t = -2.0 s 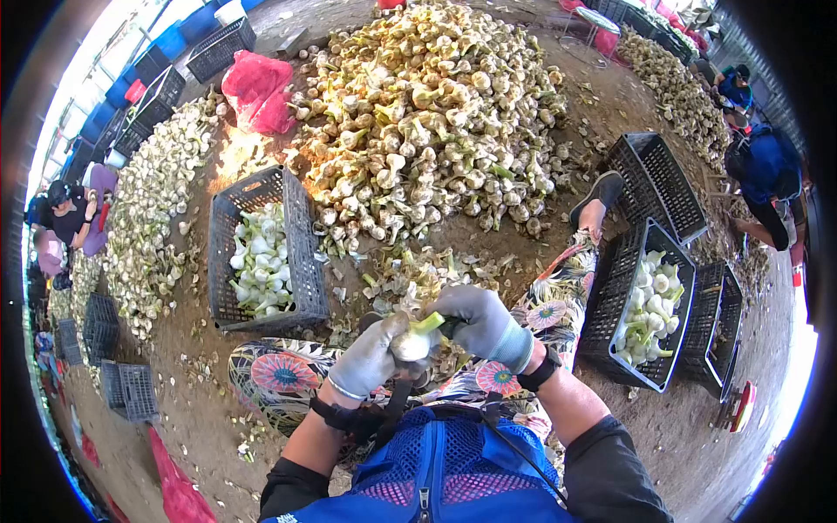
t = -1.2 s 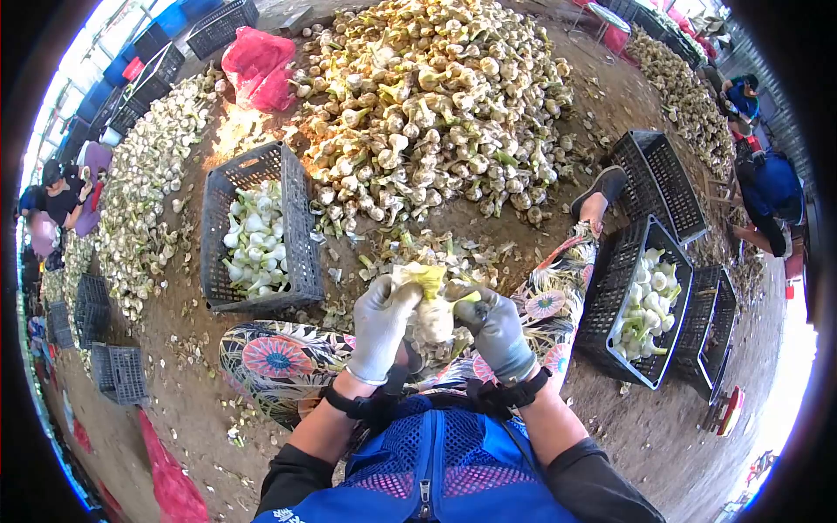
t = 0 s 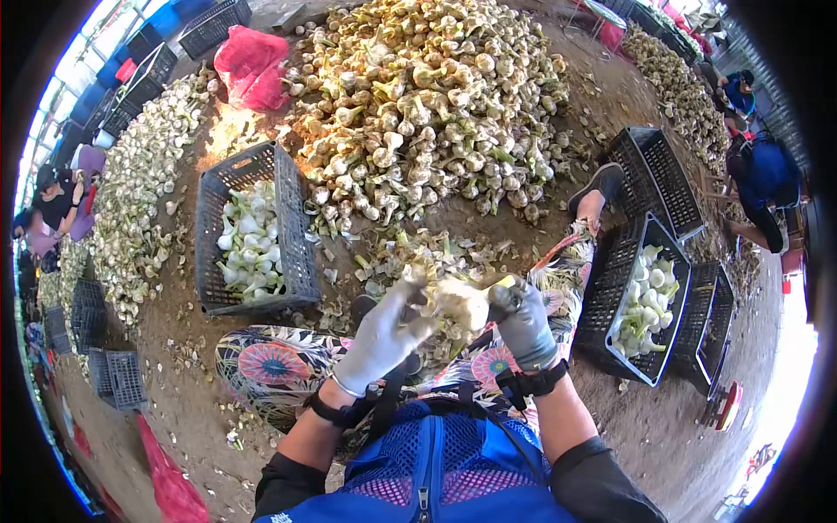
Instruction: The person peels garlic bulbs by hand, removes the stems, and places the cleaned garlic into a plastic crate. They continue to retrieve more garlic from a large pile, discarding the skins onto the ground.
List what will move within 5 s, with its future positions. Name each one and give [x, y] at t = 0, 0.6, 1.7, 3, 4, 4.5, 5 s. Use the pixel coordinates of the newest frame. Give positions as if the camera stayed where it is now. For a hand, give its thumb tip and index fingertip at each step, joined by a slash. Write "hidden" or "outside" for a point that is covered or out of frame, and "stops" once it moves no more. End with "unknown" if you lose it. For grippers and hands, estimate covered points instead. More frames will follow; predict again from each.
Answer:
garlic bulb: hidden hidden hidden [393, 252] [421, 323] [442, 318] [474, 285]
left hand: [431, 314]/[429, 307] [450, 328]/[434, 319] [429, 276]/[419, 276] [387, 251]/[393, 246] [402, 295]/[428, 302] [425, 295]/[447, 306] [388, 337]/[390, 315]
right hand: [496, 287]/[485, 287] [481, 283]/[466, 287] [420, 185]/[411, 175] [430, 257]/[435, 228] [455, 311]/[450, 297] [458, 322]/[462, 291] [505, 288]/[491, 288]

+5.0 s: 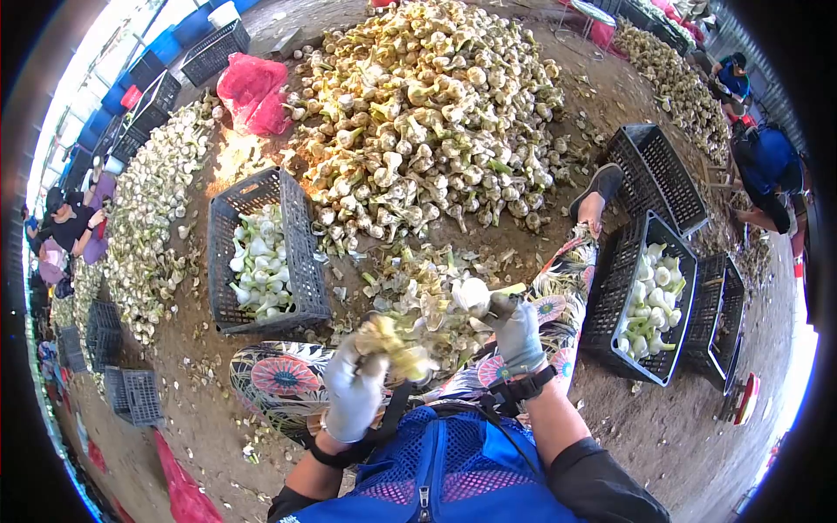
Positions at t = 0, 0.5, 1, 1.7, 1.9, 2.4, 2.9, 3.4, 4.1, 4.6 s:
garlic bulb: hidden hidden hidden hidden hidden [406, 269] [418, 304] [454, 303] [444, 294] [456, 311]
left hand: [386, 347]/[387, 327] [424, 342]/[420, 336] [447, 334]/[435, 331] [426, 294]/[417, 298] [416, 284]/[410, 290] [414, 270]/[403, 261] [406, 287]/[437, 294] [464, 311]/[453, 290] [443, 284]/[445, 287] [444, 285]/[471, 293]
right hand: [502, 297]/[489, 297] [492, 297]/[485, 299] [507, 288]/[489, 291] [420, 221]/[418, 208] [414, 219]/[415, 218] [430, 260]/[429, 263] [444, 290]/[444, 276] [482, 291]/[468, 279] [468, 293]/[460, 283] [485, 300]/[490, 267]

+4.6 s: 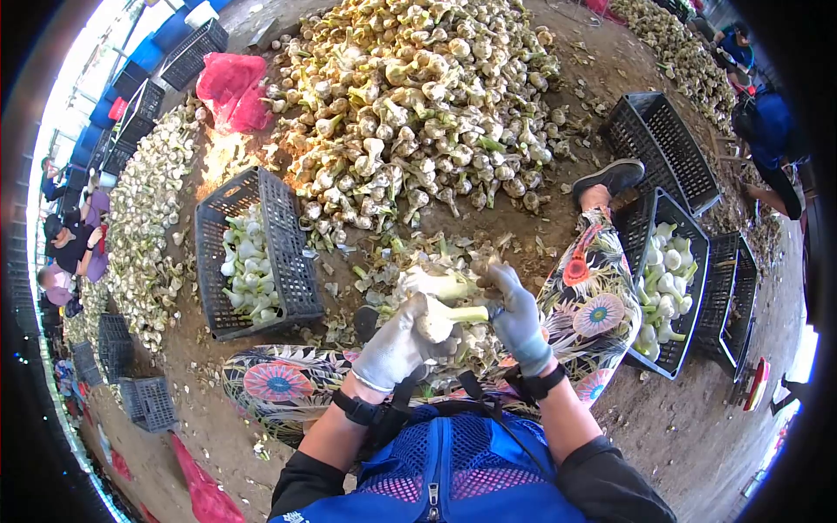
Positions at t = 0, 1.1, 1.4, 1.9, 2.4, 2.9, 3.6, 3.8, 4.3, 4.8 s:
garlic bulb: [435, 320] [473, 311] [491, 297] hidden hidden hidden hidden hidden hidden hidden
garlic bulb: hidden hidden hidden hidden hidden [428, 276] [470, 303] [472, 324] [453, 354] [473, 359]
left hand: [417, 295]/[452, 299] [457, 313]/[456, 298] [461, 359]/[447, 348] [430, 311]/[432, 307] [423, 274]/[422, 277] [439, 287]/[417, 261] [485, 329]/[472, 282] [472, 323]/[482, 305] [437, 310]/[477, 337] [451, 316]/[482, 321]
right hand: [468, 306]/[474, 268] [491, 289]/[490, 289] [514, 278]/[507, 286] [664, 274]/[667, 255] [414, 210]/[408, 204] [434, 269]/[437, 266] [488, 289]/[482, 284] [505, 316]/[496, 294] [486, 354]/[482, 332] [504, 366]/[504, 319]

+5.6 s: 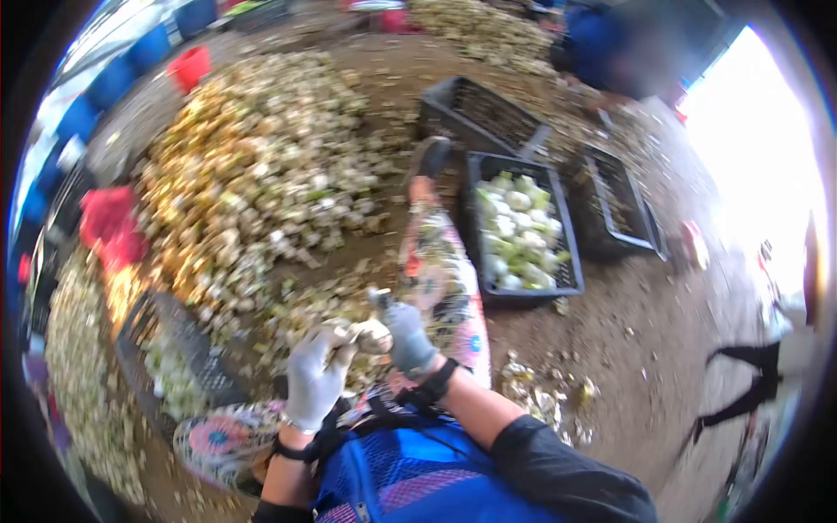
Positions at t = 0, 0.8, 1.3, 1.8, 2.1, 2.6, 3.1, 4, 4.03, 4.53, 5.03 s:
garlic bulb: [371, 337] [291, 358] [296, 347] [344, 278] hidden hidden hidden hidden hidden hidden hidden
garlic bulb: hidden hidden hidden hidden hidden hidden [282, 275] [246, 374] [243, 372] [228, 396] [242, 396]
left hand: [350, 348]/[346, 346] [304, 388]/[291, 387] [277, 408]/[274, 400] [298, 397]/[296, 399] [318, 373]/[317, 372] [279, 337]/[293, 345] [269, 340]/[267, 340] [249, 399]/[224, 379] [248, 398]/[225, 378] [224, 405]/[222, 381] [224, 400]/[244, 385]
right hand: [369, 299]/[368, 316] [305, 319]/[297, 329] [293, 368]/[287, 353] [335, 257]/[329, 251] [519, 207]/[516, 187] [273, 254]/[264, 236] [276, 257]/[276, 259] [269, 363]/[262, 352] [266, 364]/[260, 354] [241, 392]/[241, 395] [251, 392]/[251, 395]

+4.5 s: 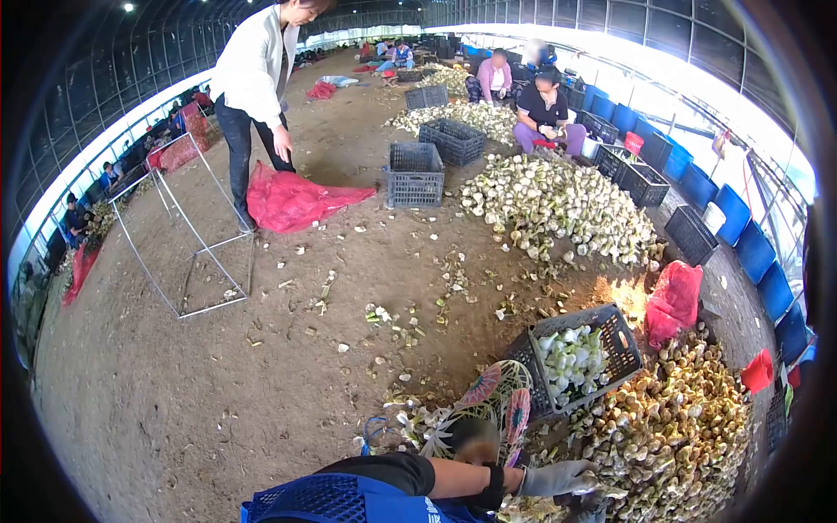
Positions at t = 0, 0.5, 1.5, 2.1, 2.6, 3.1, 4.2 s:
garlic bulb: [591, 481] [584, 490] [580, 518] outside outside outside hidden
left hand: [592, 481]/[595, 473] [590, 476]/[583, 488] [589, 503]/[588, 512] [600, 489]/[607, 483] outside [560, 517]/[581, 504] [594, 469]/[585, 466]
right hand: [594, 501]/[586, 492] [587, 505]/[582, 500] outside outside outside outside [586, 476]/[591, 469]

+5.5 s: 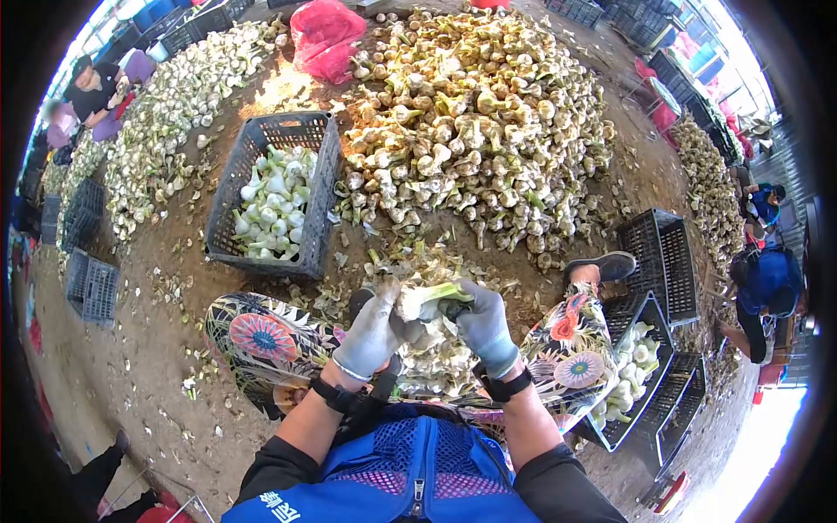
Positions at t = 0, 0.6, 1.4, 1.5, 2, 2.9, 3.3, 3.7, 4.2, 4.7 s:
garlic bulb: [411, 303] [429, 302] hidden hidden hidden hidden hidden hidden hidden hidden
garlic bulb: hidden hidden hidden hidden [431, 276] [412, 317] [414, 312] [443, 347] [465, 330] [465, 318]
left hand: [388, 279]/[427, 290] [439, 313]/[428, 283] [429, 286]/[425, 280] [431, 284]/[427, 280] [442, 290]/[428, 258] [415, 334]/[404, 292] [418, 317]/[412, 287] [439, 317]/[457, 332] [446, 347]/[434, 343] [445, 349]/[441, 337]
right hand: [447, 309]/[439, 293] [461, 299]/[456, 299] [522, 178]/[533, 164] [518, 172]/[521, 165] [463, 268]/[458, 257] [440, 322]/[435, 325] [447, 322]/[436, 315] [461, 321]/[460, 294] [484, 315]/[477, 305] [490, 310]/[485, 302]

